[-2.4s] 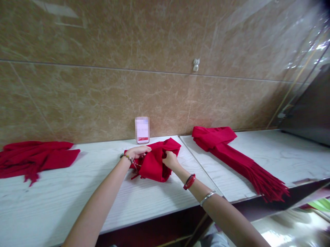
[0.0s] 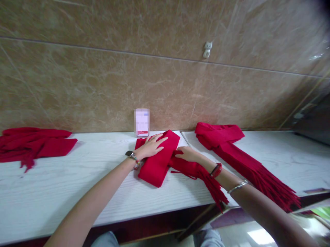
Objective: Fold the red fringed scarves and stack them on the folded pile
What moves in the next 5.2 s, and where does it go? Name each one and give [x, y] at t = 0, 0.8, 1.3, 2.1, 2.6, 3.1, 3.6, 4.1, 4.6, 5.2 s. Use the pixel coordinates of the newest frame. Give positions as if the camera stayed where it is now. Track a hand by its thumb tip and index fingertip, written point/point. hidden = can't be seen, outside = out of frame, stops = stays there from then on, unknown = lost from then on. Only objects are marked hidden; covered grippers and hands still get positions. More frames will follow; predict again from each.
red fringed scarf: [165, 160] [169, 157] [166, 161] [162, 164] [157, 163] [156, 164] [158, 163] [151, 165] [142, 166] [142, 168]
left hand: [163, 146]/[167, 139] [170, 165]/[176, 163] [158, 178]/[171, 174] [142, 150]/[142, 144] [132, 146]/[131, 138] [147, 145]/[150, 145] [157, 151]/[158, 145] [151, 160]/[154, 149] unknown
right hand: [176, 156]/[174, 155] [177, 141]/[179, 142] [177, 137]/[177, 137] [156, 152]/[151, 146] [160, 151]/[156, 144] [168, 136]/[168, 135] [171, 134]/[167, 131] [167, 144]/[168, 143] [164, 145]/[167, 149] [167, 155]/[160, 148]

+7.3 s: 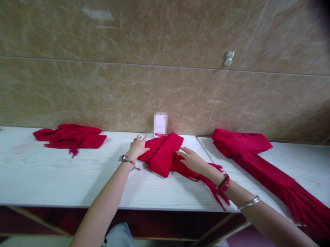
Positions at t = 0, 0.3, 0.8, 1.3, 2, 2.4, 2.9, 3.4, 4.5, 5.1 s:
left hand: [149, 148]/[148, 136] [167, 155]/[170, 151] [170, 153]/[171, 149] [167, 149]/[170, 142] [162, 155]/[164, 146] [155, 157]/[155, 150] [177, 181]/[178, 176] [176, 179]/[178, 178] [175, 178]/[176, 179] [174, 171]/[176, 175]
right hand: [181, 160]/[175, 153] [180, 173]/[174, 164] [178, 175]/[171, 170] [175, 173]/[168, 168] [185, 188]/[173, 174] [217, 171]/[199, 166] [191, 185]/[187, 180] [194, 177]/[190, 180] [189, 182]/[185, 182] [197, 178]/[188, 175]

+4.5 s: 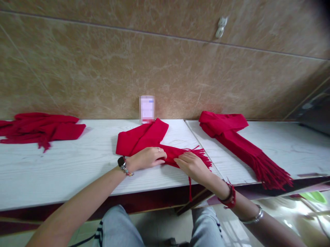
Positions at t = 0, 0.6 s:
right hand: [177, 163]/[174, 163] [185, 158]/[176, 157]

